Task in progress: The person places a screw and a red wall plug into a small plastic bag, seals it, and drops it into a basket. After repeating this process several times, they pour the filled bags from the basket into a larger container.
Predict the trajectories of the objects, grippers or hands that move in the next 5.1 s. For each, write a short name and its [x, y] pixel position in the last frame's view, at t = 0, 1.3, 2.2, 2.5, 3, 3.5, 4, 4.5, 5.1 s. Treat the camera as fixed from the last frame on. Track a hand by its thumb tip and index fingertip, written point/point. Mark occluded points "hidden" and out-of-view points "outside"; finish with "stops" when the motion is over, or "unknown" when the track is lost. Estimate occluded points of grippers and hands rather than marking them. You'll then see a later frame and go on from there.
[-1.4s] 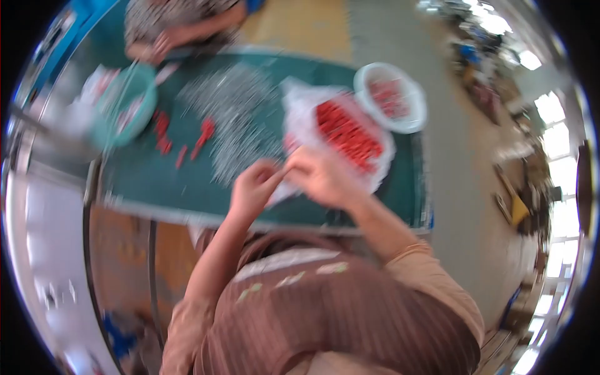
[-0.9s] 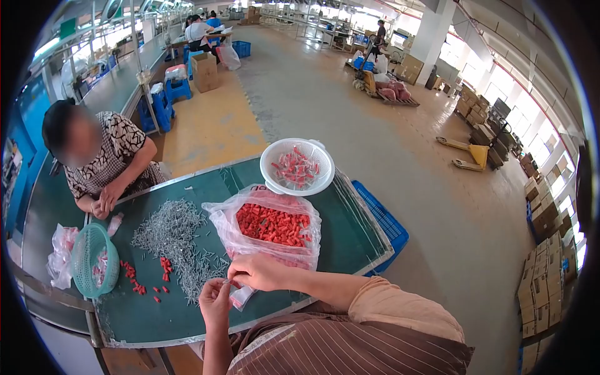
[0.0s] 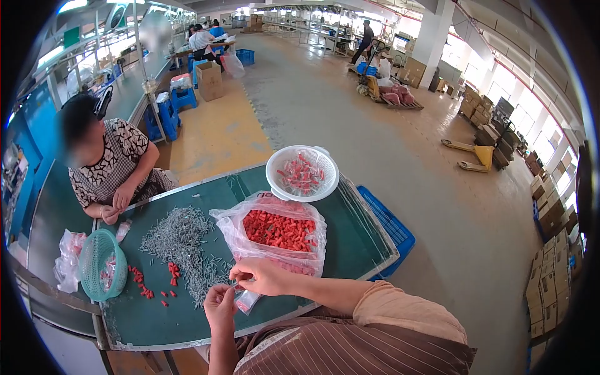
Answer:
white plastic colander: [302, 173] [301, 173] [233, 188] [140, 209] [60, 244] [118, 168] [300, 161] stops
bunch of filled small bags: [300, 175] [301, 174] [243, 192] [158, 206] [98, 254] [107, 270] stops
left hand: [231, 288]/[229, 289] [210, 303]/[215, 306] [189, 321]/[194, 322] [184, 317]/[189, 320] [186, 320]/[188, 325] [188, 320]/[191, 324] [113, 304]/[122, 302] [96, 288]/[104, 299] [108, 286]/[114, 288]
right hand: [242, 283]/[236, 276] [335, 177]/[345, 173] [275, 169]/[271, 168] [156, 177]/[159, 173] [65, 232]/[55, 225] [146, 155]/[148, 139] [320, 172]/[321, 175] [361, 225]/[359, 225] [365, 246]/[362, 243]

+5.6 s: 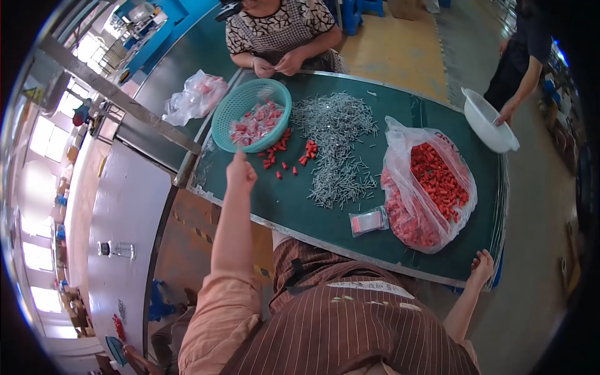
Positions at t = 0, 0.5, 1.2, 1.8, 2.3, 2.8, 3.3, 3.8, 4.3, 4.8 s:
small clear zip bag: hidden hidden hidden hidden [388, 241] [383, 239] [378, 243] [372, 243] [368, 241] [371, 232]
left hand: [240, 151]/[245, 156] [372, 236]/[376, 230] [412, 253]/[410, 232] [386, 242]/[387, 219] [379, 241]/[383, 235] [380, 242]/[372, 245] [372, 247]/[372, 242] [366, 244]/[366, 245] [367, 247]/[362, 246] [362, 241]/[358, 240]
right hand: [482, 250]/[482, 245] [444, 258]/[447, 253] [418, 265]/[424, 251] [391, 246]/[386, 243] [396, 245]/[397, 242] [388, 241]/[389, 238] [380, 241]/[381, 241] [379, 234]/[383, 229] [371, 244]/[371, 240] [379, 230]/[380, 230]

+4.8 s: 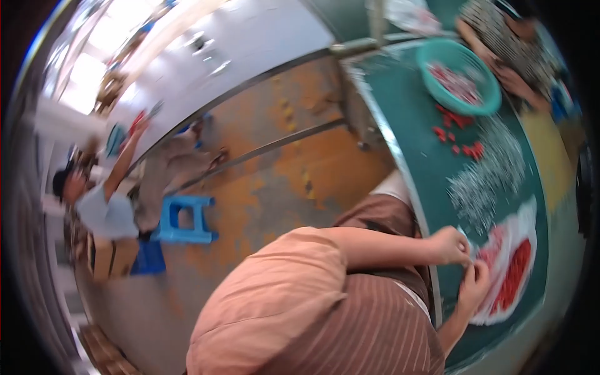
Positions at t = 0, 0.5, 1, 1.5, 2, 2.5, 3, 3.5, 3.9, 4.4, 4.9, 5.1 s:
small clear zip bag: [470, 262] [462, 254] [460, 243] [455, 229] [458, 220] [461, 217] [469, 219] [475, 224] [477, 228] [467, 219] [464, 232] [466, 235]
silver screw: hidden hidden hidden hidden [488, 201] [493, 204] [473, 219] [479, 224] [478, 228] [467, 227] hidden hidden
left hand: [465, 262]/[461, 257] [459, 253]/[457, 248] [456, 246]/[455, 237] [447, 224]/[447, 224] [448, 218]/[445, 218] [455, 213]/[450, 210] [466, 218]/[463, 213] [472, 222]/[467, 218] [472, 223]/[468, 221] [464, 213]/[460, 213] [463, 227]/[460, 227] [463, 230]/[459, 227]
right hand: [471, 265]/[471, 266] [466, 253]/[467, 253] [469, 260]/[489, 235] [480, 213]/[486, 204] [491, 199]/[491, 198] [496, 207]/[495, 204] [476, 221]/[476, 219] [482, 228]/[481, 227] [488, 232]/[488, 227] [471, 231]/[470, 224] [505, 264]/[515, 257] [507, 264]/[511, 259]

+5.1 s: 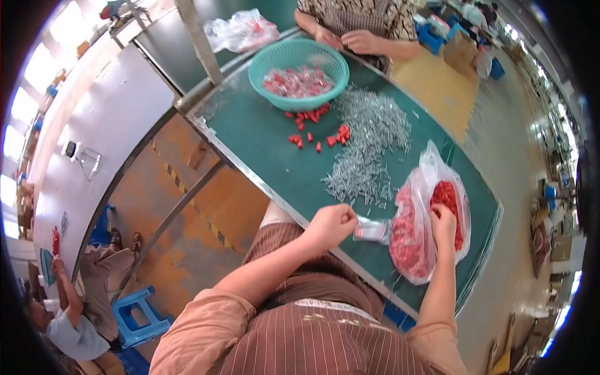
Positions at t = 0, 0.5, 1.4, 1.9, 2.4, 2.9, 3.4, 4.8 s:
small clear zip bag: [361, 222] [362, 220] [374, 227] [374, 228] [375, 226] [377, 233] [380, 224] [491, 298]
left hand: [353, 221]/[350, 218] [359, 220]/[355, 216] [368, 224]/[361, 226] [370, 227]/[364, 227] [374, 226]/[371, 226] [371, 230]/[369, 230] [378, 227]/[374, 228] [373, 238]/[380, 233]
right hand: [432, 212]/[435, 205] [445, 213]/[446, 209] [385, 230]/[384, 220] [379, 234]/[379, 225] [377, 236]/[377, 229] [383, 239]/[387, 235] [391, 228]/[394, 218] [490, 303]/[493, 301]

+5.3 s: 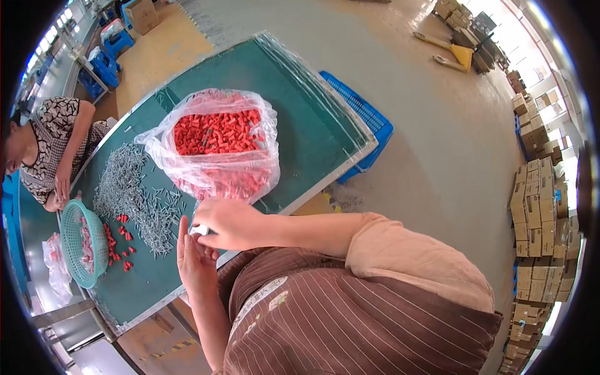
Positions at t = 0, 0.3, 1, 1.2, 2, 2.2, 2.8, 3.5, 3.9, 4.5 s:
small clear zip bag: hidden hidden [183, 239] [186, 238] [178, 244] [186, 244] [190, 245] [190, 245] [186, 251] [185, 251]
left hand: [186, 238]/[185, 219] [184, 242]/[185, 224] [180, 245]/[190, 243] [172, 251]/[181, 244] [184, 249]/[186, 250] [191, 248]/[192, 250] [194, 249]/[195, 250] [190, 253]/[193, 255] [181, 255]/[184, 258] [186, 253]/[190, 255]
right hand: [205, 235]/[203, 227] [194, 244]/[196, 241] [179, 234]/[178, 231] [183, 232]/[179, 229] [174, 241]/[172, 230] [187, 245]/[186, 240] [191, 244]/[191, 242] [194, 243]/[195, 243] [192, 245]/[194, 243] [188, 249]/[189, 246]

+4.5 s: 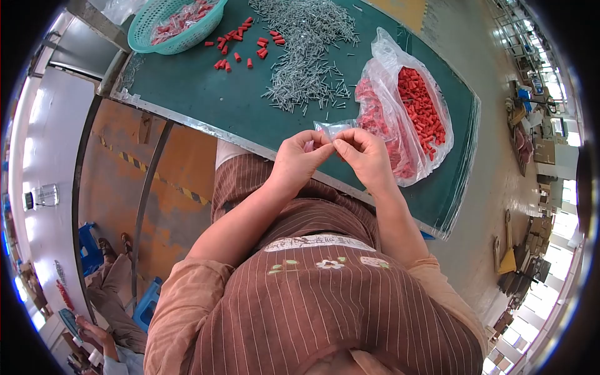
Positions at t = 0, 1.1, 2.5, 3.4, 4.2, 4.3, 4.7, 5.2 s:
small clear zip bag: [332, 141] [329, 142] [303, 130] [301, 129] [300, 129] [299, 128] stops
left hand: [335, 144]/[329, 147] [327, 142]/[326, 145] [296, 132]/[291, 131] [292, 130]/[286, 130] [291, 130]/[285, 130] [287, 129]/[282, 130] stops
right hand: [338, 143]/[336, 141] [333, 147]/[331, 144] [340, 91]/[341, 90] [336, 95]/[339, 94] [333, 95]/[335, 93] [334, 95]/[337, 93] [332, 97]/[335, 94] [332, 102]/[334, 101]

